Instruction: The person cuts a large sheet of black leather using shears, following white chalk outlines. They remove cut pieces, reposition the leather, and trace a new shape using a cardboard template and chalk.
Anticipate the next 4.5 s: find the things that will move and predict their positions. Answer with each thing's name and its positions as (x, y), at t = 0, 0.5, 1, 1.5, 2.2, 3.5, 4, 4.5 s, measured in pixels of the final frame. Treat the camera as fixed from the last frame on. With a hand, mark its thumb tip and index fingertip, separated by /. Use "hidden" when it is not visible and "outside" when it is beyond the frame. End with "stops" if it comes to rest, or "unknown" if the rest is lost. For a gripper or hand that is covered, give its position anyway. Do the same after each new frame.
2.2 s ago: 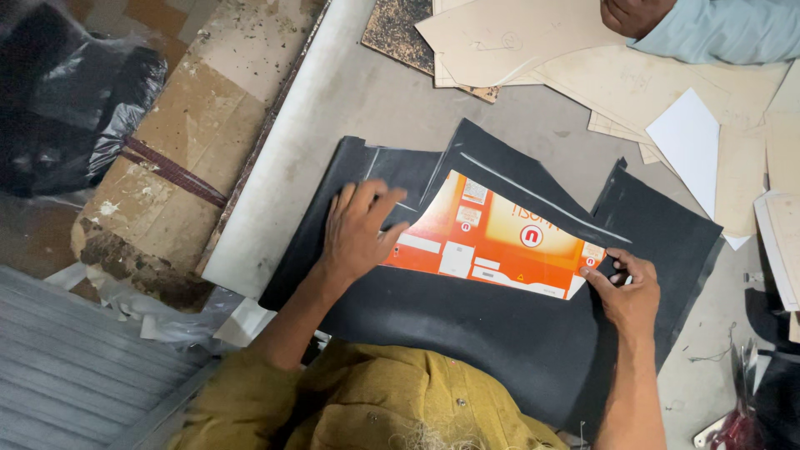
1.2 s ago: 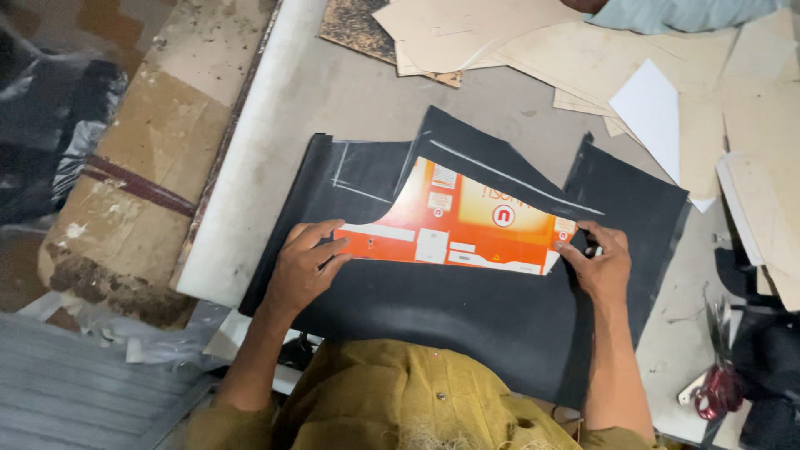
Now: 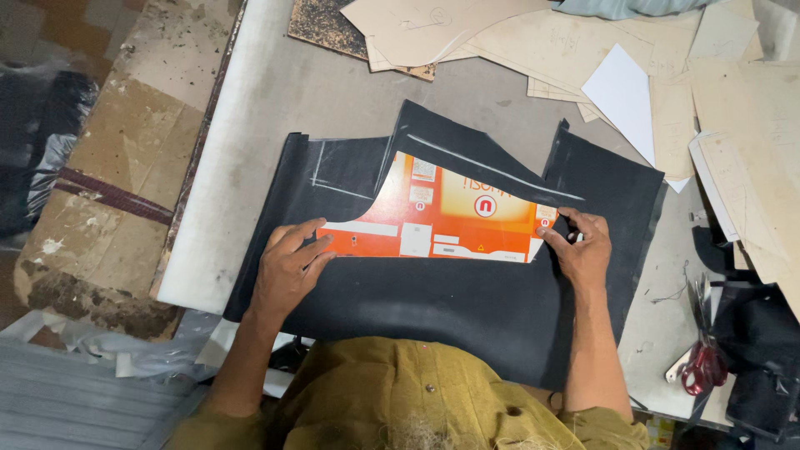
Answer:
pale round tailor's chalk: (576, 236) (446, 210) (304, 253) (307, 216) hidden (367, 253) (453, 256) (533, 260)
left hand: (333, 257)/(331, 238) (381, 281)/(363, 242) (404, 290)/(362, 254) (408, 295)/(364, 242) (402, 301)/(379, 243) (350, 227)/(356, 223) (357, 206)/(401, 199) (357, 192)/(404, 195)
right hand: (540, 233)/(559, 213) (446, 218)/(440, 197) (314, 251)/(303, 248) (326, 220)/(307, 208) (391, 199)/(363, 200) (376, 249)/(377, 241) (386, 265)/(367, 246) (542, 271)/(543, 261)

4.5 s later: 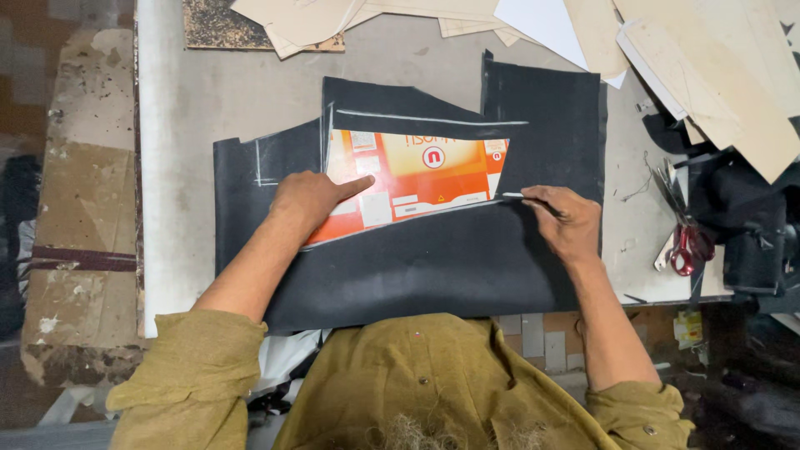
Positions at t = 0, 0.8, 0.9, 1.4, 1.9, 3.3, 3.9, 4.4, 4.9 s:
orange printed cardboard template: (391, 179) (391, 179) (391, 179) (391, 179) (391, 179) (391, 179) (391, 179) (377, 178) (547, 77)
pale round tailor's chalk: (516, 195) (511, 202) (497, 203) (525, 199) (496, 210) (521, 134) (630, 152) (626, 133) (626, 133)
left hand: (322, 195)/(369, 180) (332, 194)/(378, 172) (333, 194)/(375, 172) (314, 203)/(359, 184) (311, 206)/(359, 186) (311, 215)/(362, 185) (308, 209)/(354, 185) (296, 219)/(298, 200) (358, 259)/(321, 254)
right hand: (530, 203)/(526, 192) (520, 204)/(519, 195) (507, 207)/(505, 199) (533, 205)/(534, 198) (504, 210)/(499, 204) (535, 137)/(532, 129) (609, 164)/(622, 145) (470, 189)/(469, 137) (629, 147)/(647, 139)

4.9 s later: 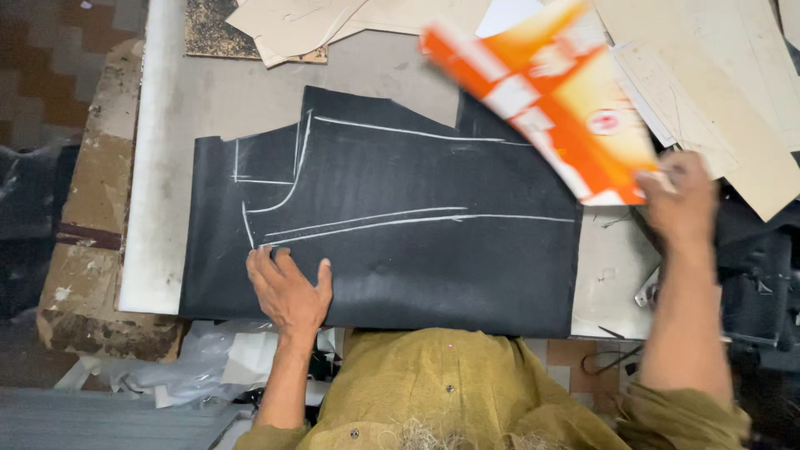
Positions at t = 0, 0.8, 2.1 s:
orange printed cardboard template: (562, 100) (710, 107) (710, 107)
red-handled shears: (688, 273) (676, 269) (626, 218)
left hand: (321, 261)/(283, 250) (466, 259)/(414, 230) (491, 267)/(475, 226)
right hand: (639, 179)/(661, 172) (650, 301)/(682, 277) (658, 250)/(683, 249)

